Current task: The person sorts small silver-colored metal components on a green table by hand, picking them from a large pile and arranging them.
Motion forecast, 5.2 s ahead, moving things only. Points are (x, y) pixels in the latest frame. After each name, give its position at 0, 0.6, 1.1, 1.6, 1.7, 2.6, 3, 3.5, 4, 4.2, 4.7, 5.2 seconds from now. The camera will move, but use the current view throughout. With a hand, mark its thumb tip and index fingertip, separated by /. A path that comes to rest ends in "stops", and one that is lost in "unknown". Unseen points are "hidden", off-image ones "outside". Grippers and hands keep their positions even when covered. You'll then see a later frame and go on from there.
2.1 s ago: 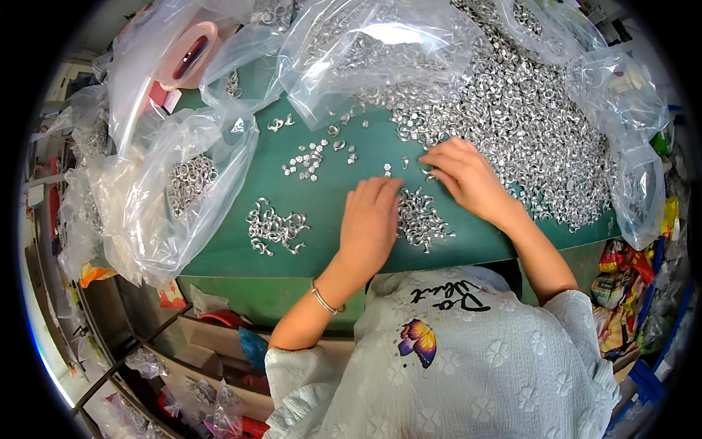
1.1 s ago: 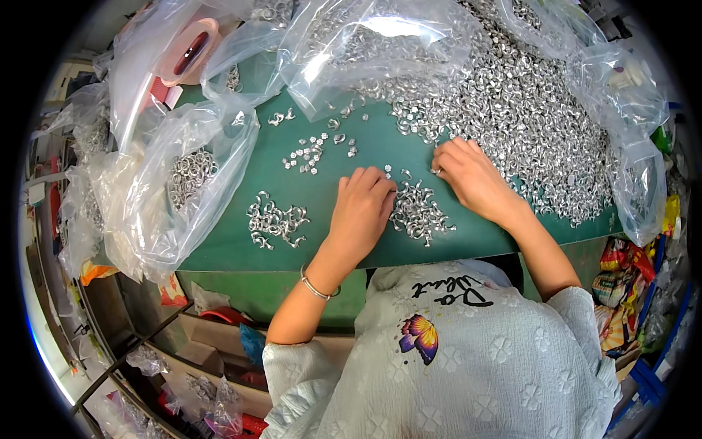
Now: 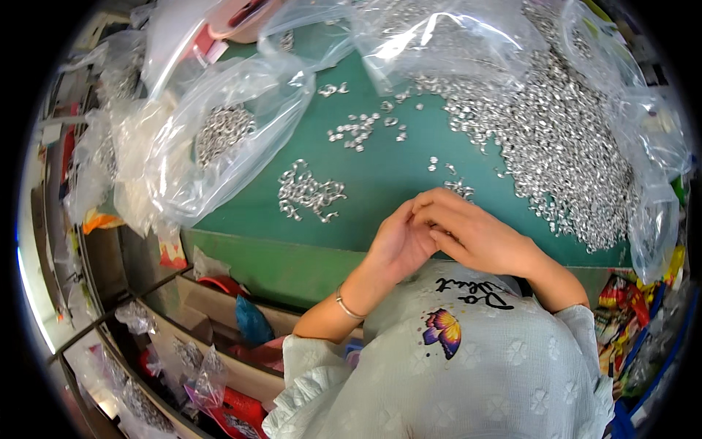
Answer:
small heap of silver metal clasps: (458, 190) (458, 190) (458, 190) (458, 190) (458, 190) (449, 218) (441, 208) (440, 208) (441, 210) (448, 209) (453, 209) (457, 210)
left hand: (417, 202)/(441, 200) (386, 189)/(411, 175) (389, 186)/(414, 175) (312, 192)/(316, 166) (315, 188)/(319, 165) (441, 229)/(476, 248) (443, 233)/(470, 250) (441, 237)/(467, 254) (435, 238)/(435, 226) (443, 225)/(445, 211) (445, 223)/(450, 213) (447, 224)/(451, 210)
right hand: (434, 231)/(424, 223) (453, 164)/(455, 157) (438, 183)/(438, 171) (482, 164)/(470, 161) (484, 168)/(474, 163) (448, 222)/(434, 203) (447, 224)/(446, 217) (452, 216)/(453, 208) (459, 212)/(453, 205) (459, 214)/(457, 207) (460, 216)/(461, 209) (459, 216)/(463, 208)

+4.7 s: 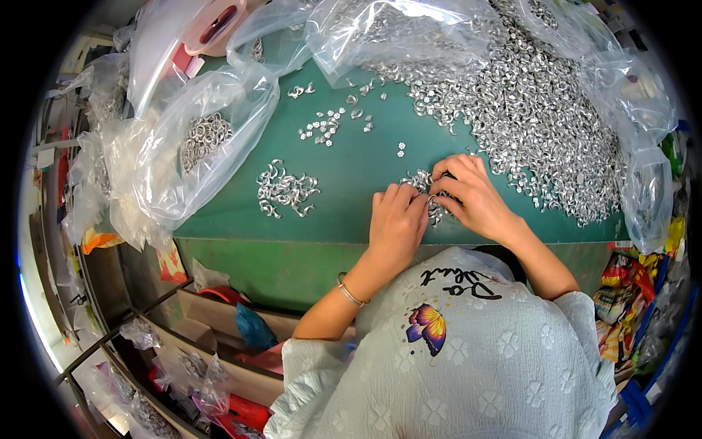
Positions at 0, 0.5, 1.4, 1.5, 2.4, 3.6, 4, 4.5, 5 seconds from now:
curved silver metal hook: hidden hidden hidden hidden hidden (373, 161) (377, 168) (361, 166) (356, 169)
left hand: (424, 210)/(427, 199) (426, 210)/(427, 195) (349, 187)/(346, 169) (405, 197)/(401, 171) (353, 136)/(350, 123) (377, 172)/(373, 149) (375, 181)/(366, 148) (363, 175)/(359, 157) (361, 181)/(352, 155)
right hand: (439, 201)/(438, 194) (438, 202)/(440, 192) (450, 165)/(443, 137) (446, 122)/(447, 91) (392, 109)/(383, 98) (405, 143)/(403, 134) (394, 101)/(390, 95) (384, 105)/(378, 96) (419, 175)/(416, 162)

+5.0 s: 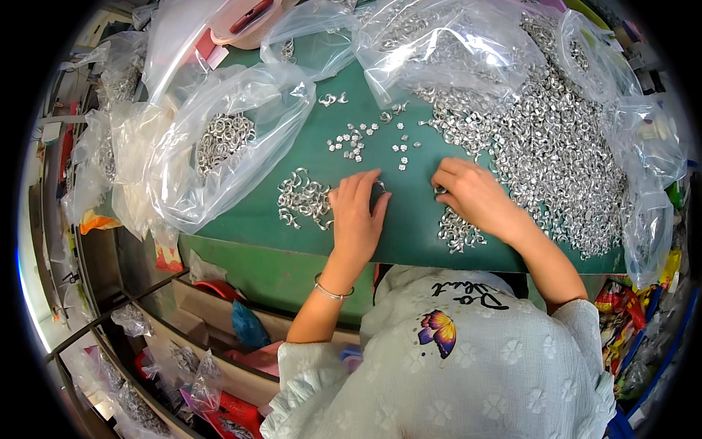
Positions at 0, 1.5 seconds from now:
left hand: (383, 197)/(379, 172) (359, 138)/(355, 122)
right hand: (441, 198)/(440, 186) (402, 125)/(397, 114)

